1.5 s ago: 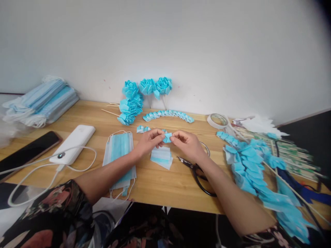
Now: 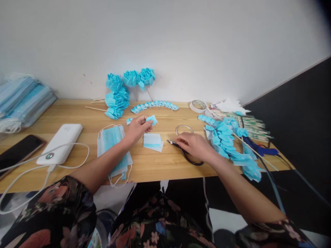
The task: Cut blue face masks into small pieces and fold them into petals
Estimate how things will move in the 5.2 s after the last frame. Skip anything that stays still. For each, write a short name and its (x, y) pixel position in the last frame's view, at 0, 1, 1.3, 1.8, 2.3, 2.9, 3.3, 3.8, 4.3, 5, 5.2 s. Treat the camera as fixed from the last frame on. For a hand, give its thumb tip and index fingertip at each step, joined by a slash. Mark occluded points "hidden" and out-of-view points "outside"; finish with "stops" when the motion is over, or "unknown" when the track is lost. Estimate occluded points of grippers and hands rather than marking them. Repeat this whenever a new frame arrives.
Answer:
folded blue mask petal: (152, 121) (156, 124) (157, 126) (156, 126) (156, 126) (155, 123) (159, 128) (159, 125) (159, 125) (158, 123) (156, 122)
left hand: (154, 121)/(150, 124) (159, 125)/(155, 130) (160, 126)/(155, 131) (160, 127)/(155, 131) (160, 126)/(155, 130) (159, 124)/(154, 129) (160, 129)/(155, 134) (160, 127)/(157, 133) (159, 128)/(153, 132) (159, 126)/(154, 130) (157, 125)/(153, 128)
right hand: (177, 141)/(175, 142) (172, 121)/(168, 123) (164, 123)/(159, 122) (163, 125)/(158, 124) (163, 126)/(158, 124) (162, 129)/(158, 130) (164, 124)/(161, 117) (162, 126)/(158, 118) (161, 127)/(157, 119) (165, 122)/(161, 115) (172, 120)/(167, 115)

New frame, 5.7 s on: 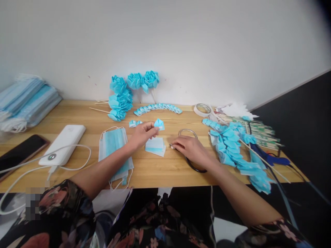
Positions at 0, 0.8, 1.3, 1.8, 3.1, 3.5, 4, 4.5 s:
folded blue mask petal: (159, 125) (162, 127) (162, 129) stops
left hand: (160, 128)/(157, 133) (161, 131)/(158, 139) (163, 132)/(158, 140) (164, 132)/(158, 141) (162, 130)/(156, 140) (163, 131)/(157, 140) (163, 131)/(157, 139) (164, 133)/(160, 135)
right hand: (173, 144)/(171, 147) (179, 129)/(176, 130) (172, 128)/(167, 127) (171, 129)/(166, 128) (171, 132)/(162, 129) (170, 126)/(164, 119) (167, 131)/(162, 122) (167, 133)/(162, 122)

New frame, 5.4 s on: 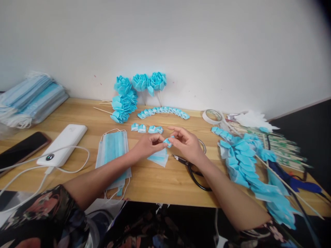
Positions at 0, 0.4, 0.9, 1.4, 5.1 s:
folded blue mask petal: (168, 143) (171, 142) (167, 137) (167, 138) (159, 126)
rectangular blue and white mask piece: (158, 157) (158, 157) (158, 157) (158, 157) (173, 138)
left hand: (167, 144)/(162, 147) (166, 142)/(162, 146) (164, 135)/(160, 141) (166, 139)/(162, 143) (168, 217)/(174, 212)
right hand: (170, 138)/(167, 128) (174, 134)/(170, 127) (169, 140)/(166, 128) (170, 138)/(166, 129) (178, 128)/(178, 120)

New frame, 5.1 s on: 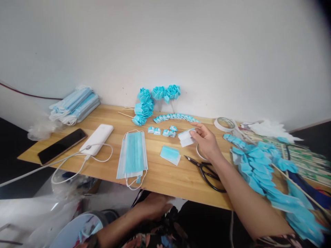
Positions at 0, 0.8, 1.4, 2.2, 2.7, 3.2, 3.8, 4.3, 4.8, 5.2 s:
rectangular blue and white mask piece: (187, 138) (180, 125) (180, 126) (180, 134) (174, 123) (175, 125) (176, 125) (178, 125) (178, 127) (179, 131)
left hand: (180, 212)/(186, 209) (184, 122)/(179, 125) (181, 123)/(176, 127) (182, 133)/(179, 133) (176, 122)/(176, 123) (177, 124)/(178, 127) (178, 125)/(179, 128) (178, 124)/(178, 129) (178, 129)/(176, 123) (177, 133)/(180, 124)
right hand: (191, 131)/(191, 124) (185, 113)/(185, 101) (183, 128)/(183, 132) (184, 128)/(182, 125) (183, 131)/(179, 125) (182, 130)/(181, 131) (183, 129)/(183, 130) (184, 129)/(184, 124) (187, 125)/(186, 118) (180, 133)/(178, 124)

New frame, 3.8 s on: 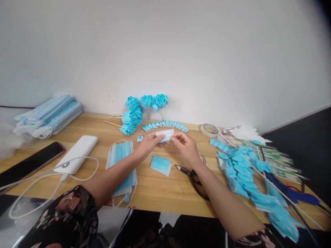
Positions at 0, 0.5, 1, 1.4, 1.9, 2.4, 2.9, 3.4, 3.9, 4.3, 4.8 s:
left hand: (167, 134)/(168, 137) (166, 133)/(167, 138) (168, 138)/(165, 132) (167, 143)/(169, 133) (170, 139)/(169, 140) (168, 137)/(168, 142) (167, 135)/(168, 140) (168, 137)/(170, 142) (170, 140)/(170, 141) (163, 134)/(165, 134) (162, 132)/(164, 130)
right hand: (172, 138)/(172, 139) (173, 138)/(173, 133) (176, 135)/(174, 127) (169, 142)/(167, 132) (169, 140)/(168, 130) (174, 136)/(172, 131) (170, 140)/(169, 140) (171, 140)/(170, 141) (171, 140)/(170, 141) (170, 141)/(167, 141) (171, 140)/(169, 138)

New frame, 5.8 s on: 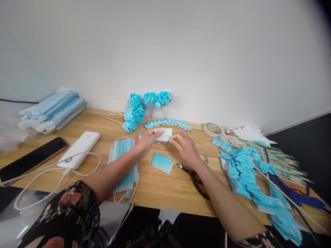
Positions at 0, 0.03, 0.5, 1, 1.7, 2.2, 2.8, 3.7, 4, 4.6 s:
rectangular blue and white mask piece: (163, 135) (163, 135) (164, 134) (165, 135) (167, 137) (167, 137) (173, 132) (174, 144) stops
left hand: (166, 131)/(168, 132) (166, 131)/(168, 132) (167, 131)/(168, 132) (168, 135)/(170, 133) (172, 140)/(170, 128) (169, 140)/(170, 130) (167, 130)/(168, 124) (173, 144)/(168, 150) stops
right hand: (171, 140)/(169, 140) (171, 140)/(169, 139) (172, 140)/(168, 140) (173, 139)/(172, 140) (174, 138)/(174, 141) (171, 140)/(173, 127) (172, 138)/(171, 126) (172, 139)/(171, 128) stops

